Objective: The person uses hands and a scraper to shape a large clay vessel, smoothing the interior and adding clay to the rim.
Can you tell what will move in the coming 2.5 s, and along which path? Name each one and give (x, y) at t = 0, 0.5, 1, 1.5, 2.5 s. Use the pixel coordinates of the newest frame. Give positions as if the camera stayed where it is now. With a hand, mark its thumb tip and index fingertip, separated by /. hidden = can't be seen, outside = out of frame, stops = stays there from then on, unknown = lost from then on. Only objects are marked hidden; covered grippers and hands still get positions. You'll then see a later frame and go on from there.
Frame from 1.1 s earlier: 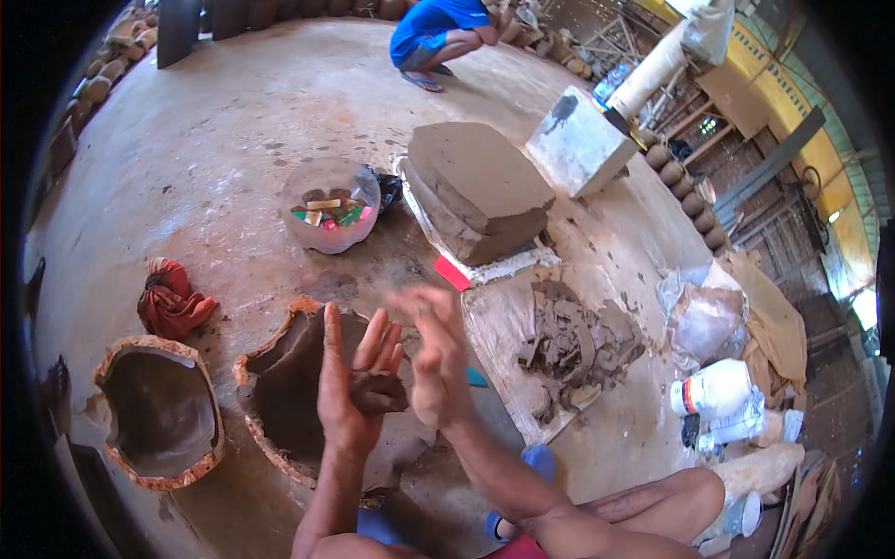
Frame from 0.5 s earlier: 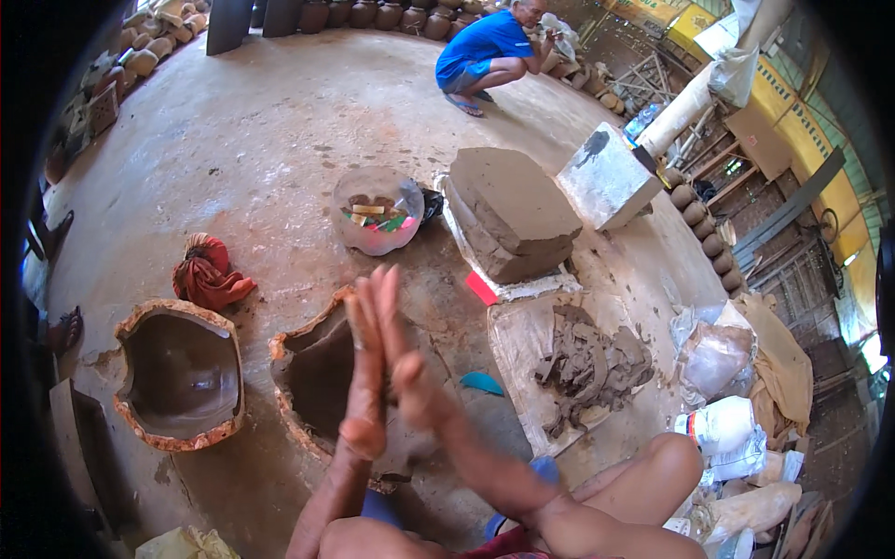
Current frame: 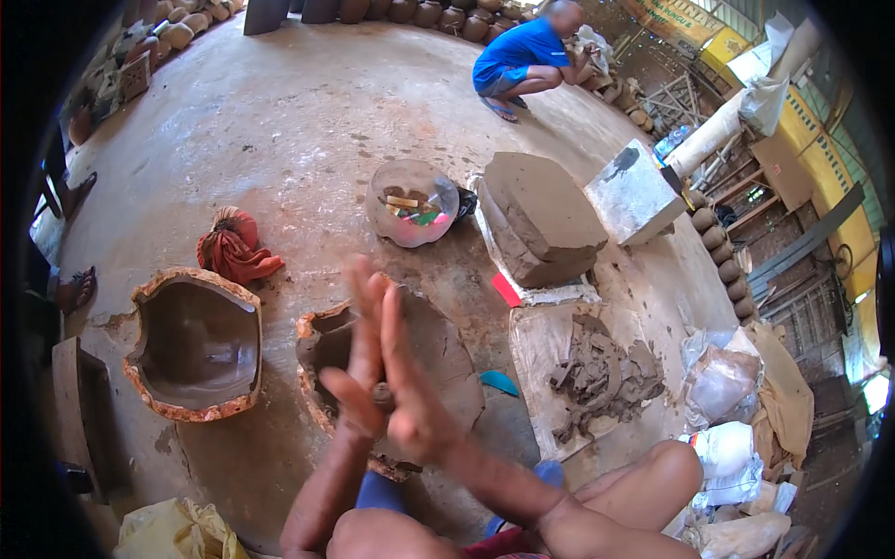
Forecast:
small lump of brown clay: (382, 397) (362, 381) (375, 355) (332, 322) (325, 320)
right hand: (390, 404)/(401, 278) (393, 388)/(396, 290) (367, 372)/(371, 332) (339, 328)/(331, 305) (340, 333)/(320, 317)

